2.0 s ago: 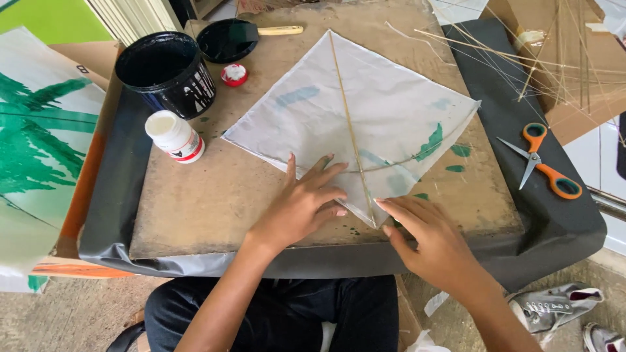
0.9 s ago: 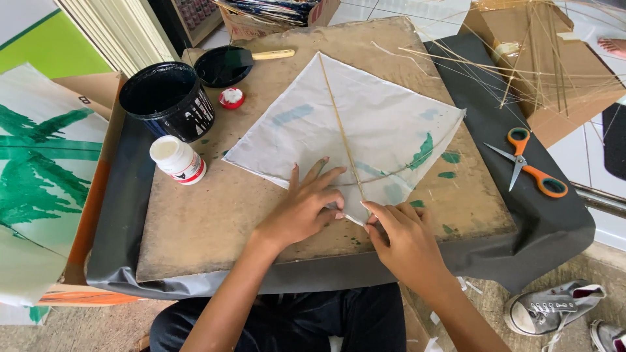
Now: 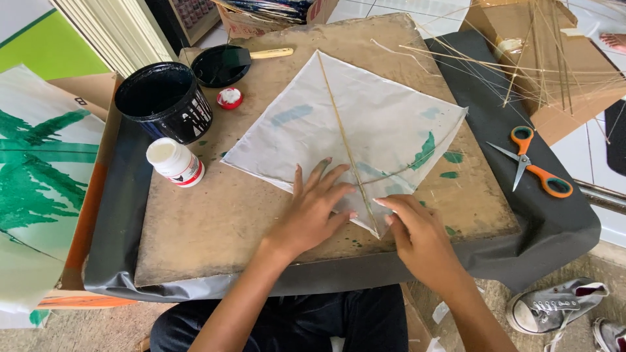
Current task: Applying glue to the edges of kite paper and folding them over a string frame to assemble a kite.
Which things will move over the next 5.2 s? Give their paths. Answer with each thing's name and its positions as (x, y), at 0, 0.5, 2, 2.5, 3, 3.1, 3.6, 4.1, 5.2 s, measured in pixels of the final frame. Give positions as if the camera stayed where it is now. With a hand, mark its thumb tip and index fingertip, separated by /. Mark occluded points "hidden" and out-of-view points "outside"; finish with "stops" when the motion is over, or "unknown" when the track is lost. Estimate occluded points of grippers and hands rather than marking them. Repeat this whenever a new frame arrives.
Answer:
white paper kite with bamboo frame: (344, 137) (344, 137) (347, 136) (347, 139) (347, 141) (347, 141) (347, 140) (345, 144) (328, 149)
left hand: (353, 214)/(353, 196) (354, 211)/(360, 180) (329, 199)/(344, 185) (325, 205)/(341, 189) (340, 217)/(355, 203) (345, 218)/(356, 207) (345, 226)/(361, 209) (352, 233)/(363, 218) (316, 239)/(320, 218)
right hand: (392, 217)/(376, 202) (374, 230)/(372, 205) (364, 225)/(359, 199) (368, 220)/(362, 201) (389, 218)/(377, 202) (391, 219)/(379, 201) (404, 228)/(398, 193) (393, 239)/(382, 203) (352, 240)/(342, 203)

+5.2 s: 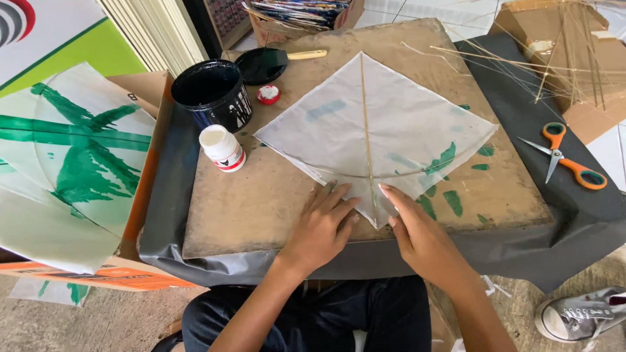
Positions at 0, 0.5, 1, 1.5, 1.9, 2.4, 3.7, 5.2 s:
white paper kite with bamboo frame: (370, 135) (375, 134) (403, 138) (387, 138) (384, 140) (382, 140) (404, 145) (380, 127)
left hand: (354, 218)/(358, 200) (363, 190)/(355, 175) (362, 179)/(359, 168) (345, 186)/(344, 175) (340, 193)/(340, 182) (334, 192)/(334, 180) (302, 186)/(309, 174) (215, 148)/(204, 123)
right hand: (390, 220)/(380, 187) (409, 194)/(392, 165) (404, 210)/(394, 176) (377, 200)/(370, 167) (365, 213)/(356, 178) (366, 203)/(347, 171) (352, 197)/(345, 169) (244, 144)/(219, 135)

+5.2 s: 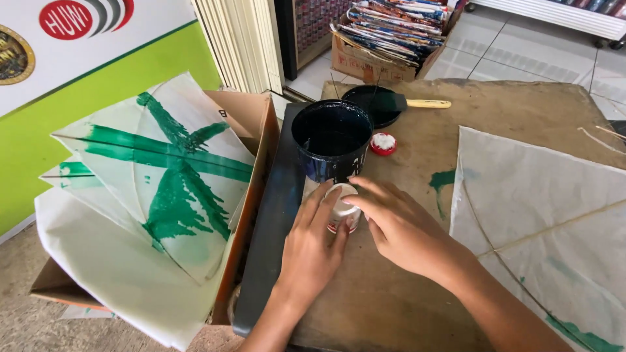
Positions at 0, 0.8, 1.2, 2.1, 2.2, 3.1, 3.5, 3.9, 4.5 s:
white glue jar with red label: (341, 207) (357, 225) (363, 231) (363, 231) (363, 232) (361, 234) (362, 231) (342, 219) (342, 219)
left hand: (347, 220)/(341, 189) (359, 246)/(359, 209) (366, 258)/(373, 229) (361, 260)/(373, 227) (356, 256)/(374, 230) (361, 260)/(373, 228) (364, 248)/(368, 215) (345, 231)/(331, 193) (441, 276)/(459, 265)
right hand: (375, 217)/(348, 201) (406, 250)/(367, 231) (406, 264)/(373, 241) (403, 277)/(370, 269) (401, 274)/(371, 274) (403, 265)/(362, 256) (414, 258)/(377, 236) (429, 243)/(393, 219) (522, 296)/(480, 281)

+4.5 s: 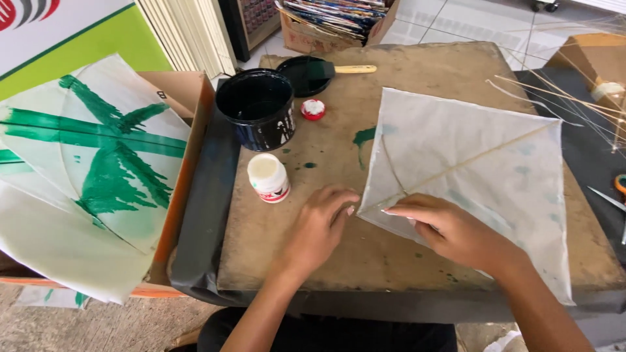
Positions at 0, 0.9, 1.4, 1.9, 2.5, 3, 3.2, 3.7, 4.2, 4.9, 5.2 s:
left hand: (345, 212)/(358, 201) (357, 204)/(362, 183) (353, 203)/(358, 182) (354, 204)/(355, 184) (353, 205)/(357, 185) (353, 203)/(358, 183) (354, 205)/(358, 184) (356, 202)/(366, 182) (363, 204)/(364, 188) (372, 195)/(374, 178) (381, 207)/(390, 194)
right hand: (414, 221)/(382, 215) (397, 214)/(377, 218) (388, 219)/(371, 217) (388, 220)/(369, 218) (411, 228)/(388, 223) (407, 232)/(382, 224) (427, 234)/(396, 230) (449, 229)/(410, 230) (425, 247)/(406, 219) (432, 255)/(412, 216) (432, 250)/(407, 221)

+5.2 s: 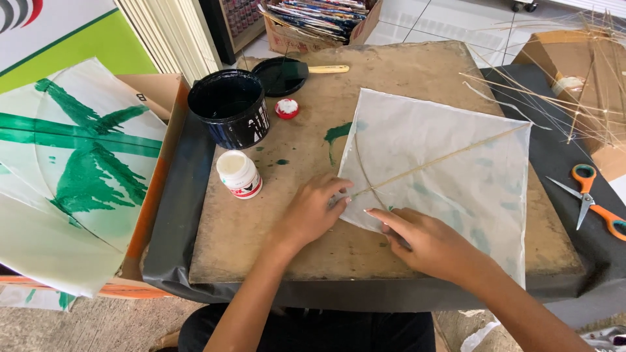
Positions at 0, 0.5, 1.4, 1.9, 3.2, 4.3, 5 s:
left hand: (344, 199)/(353, 186) (358, 235)/(360, 230) (365, 232)/(365, 231) (356, 210)/(360, 208) (356, 213)/(363, 203) stops
right hand: (394, 239)/(370, 212) (392, 245)/(370, 207) (404, 241)/(375, 219) (411, 239)/(383, 241) (388, 238)/(393, 244) (419, 240)/(387, 238) (431, 247)/(389, 238)

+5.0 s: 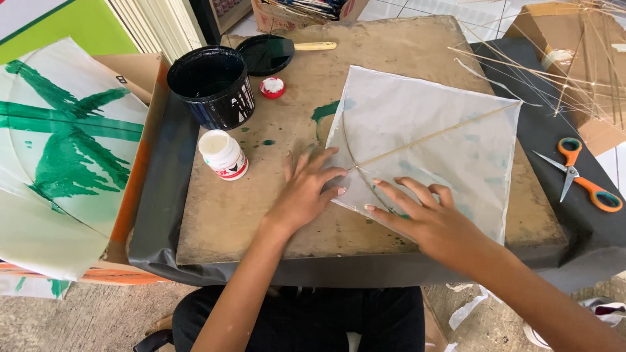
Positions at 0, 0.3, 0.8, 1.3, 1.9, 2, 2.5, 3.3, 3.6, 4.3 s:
white paper kite with bamboo frame: (424, 148) (426, 148) (424, 148) (424, 150) (425, 148) (425, 149) (420, 151) (419, 158) (421, 159) (426, 166)
left hand: (340, 191)/(346, 176) (339, 189)/(348, 175) (337, 185)/(350, 171) (337, 198)/(359, 184) (310, 203)/(332, 195) (311, 201)/(330, 196) (306, 209)/(326, 195) (371, 223)/(379, 211) (362, 223)/(368, 209) (399, 250)/(407, 233)
right hand: (417, 222)/(376, 214) (401, 217)/(365, 214) (435, 228)/(384, 214) (406, 239)/(391, 216) (438, 252)/(403, 219) (437, 245)/(402, 218) (445, 243)/(418, 212) (418, 228)/(415, 202) (422, 237)/(419, 208) (448, 256)/(428, 235)

